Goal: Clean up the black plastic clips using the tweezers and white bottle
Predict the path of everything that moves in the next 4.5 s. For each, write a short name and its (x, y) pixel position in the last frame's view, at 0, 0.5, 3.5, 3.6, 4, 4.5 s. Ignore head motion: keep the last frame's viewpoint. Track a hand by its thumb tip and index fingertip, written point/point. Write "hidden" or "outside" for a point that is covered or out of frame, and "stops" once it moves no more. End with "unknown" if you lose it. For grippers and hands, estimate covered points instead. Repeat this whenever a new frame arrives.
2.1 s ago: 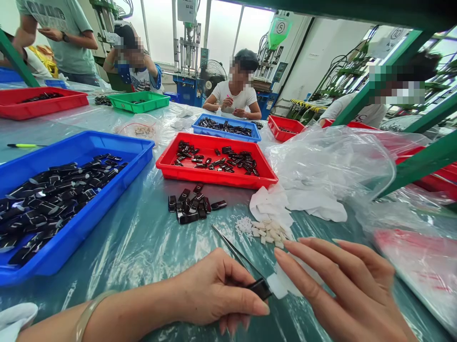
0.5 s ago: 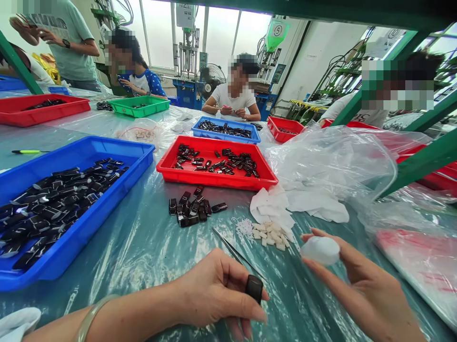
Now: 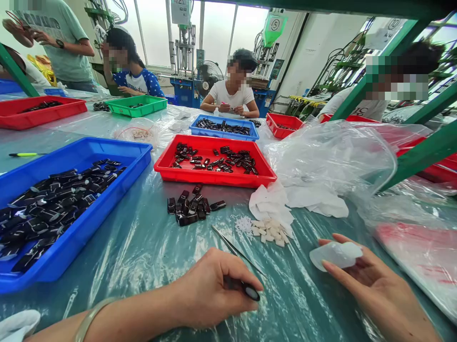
black plastic clip: (244, 288) (241, 284) (239, 282) stops
left hand: (261, 311)/(269, 297) (256, 306)/(262, 294) (255, 292)/(245, 309) (253, 293)/(247, 307) (252, 297)/(242, 302) (250, 296)/(244, 301)
right hand: (328, 252)/(324, 236) (318, 270)/(307, 257) unknown

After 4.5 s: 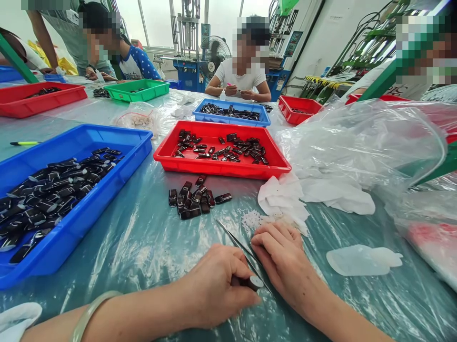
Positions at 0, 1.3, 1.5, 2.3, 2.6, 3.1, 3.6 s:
left hand: (258, 301)/(251, 306) (258, 308)/(239, 301) (257, 306)/(241, 300) (257, 302)/(239, 300) (257, 301)/(241, 301) (259, 300)/(247, 307) (263, 300)/(265, 308)
right hand: (260, 240)/(254, 251) (260, 273)/(270, 296) (261, 273)/(269, 293) (262, 279)/(274, 299) (255, 278)/(268, 294) (254, 276)/(258, 285) (251, 277)/(263, 292)

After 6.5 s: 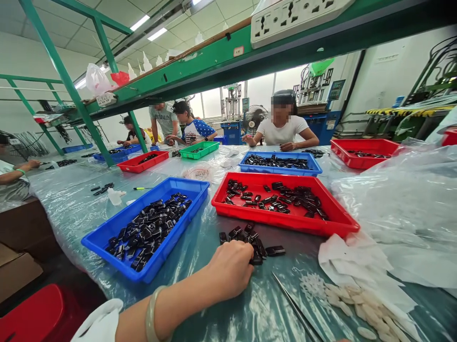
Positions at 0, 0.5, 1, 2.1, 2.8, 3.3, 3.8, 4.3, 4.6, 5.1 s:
translucent white squeeze bottle: outside outside outside outside (403, 334) (361, 335) (360, 341) outside outside outside
left hand: (250, 266)/(252, 266) outside (341, 333)/outside (320, 306)/outside outside outside outside outside outside outside

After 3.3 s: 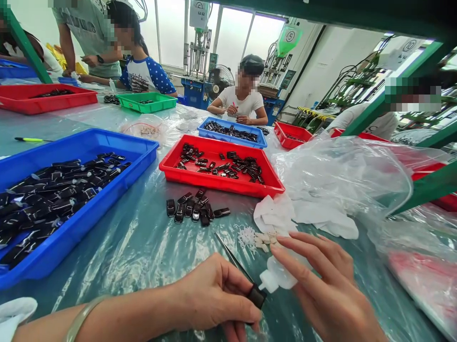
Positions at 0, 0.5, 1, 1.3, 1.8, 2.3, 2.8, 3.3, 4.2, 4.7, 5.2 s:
translucent white squeeze bottle: (281, 272) (279, 276) (281, 279) (283, 281) (284, 285) (285, 288) (284, 287) (282, 284) (307, 267) (343, 286) (352, 287)
black plastic clip: (256, 296) (258, 300) (259, 302) (259, 302) (259, 304) (259, 306) (260, 308) (261, 314) (257, 320) (255, 306) (251, 297)
left hand: (265, 318)/(262, 324) (266, 321)/(259, 333) (269, 322)/(256, 332) (266, 320)/(256, 330) (265, 322)/(258, 332) (264, 324)/(253, 335) (265, 326)/(253, 338) (266, 333)/outside outside/(278, 324) (263, 331)/(266, 326) (266, 300)/(259, 316)
right hand: (301, 263)/(272, 253) (296, 267)/(270, 259) (298, 269)/(271, 261) (301, 269)/(273, 264) (302, 276)/(276, 270) (302, 280)/(273, 272) (299, 282)/(272, 272) (295, 272)/(271, 270) (293, 270)/(290, 244) (322, 288)/(320, 269) (317, 294)/(305, 281)

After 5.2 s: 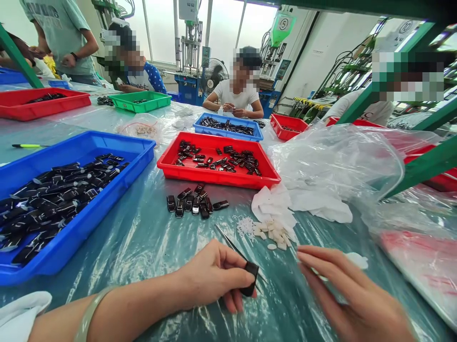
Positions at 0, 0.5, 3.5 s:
left hand: (262, 279)/(257, 294) (252, 249)/(253, 287) (252, 295)/(256, 308)
right hand: (310, 272)/(299, 261) (273, 244)/(268, 255) unknown

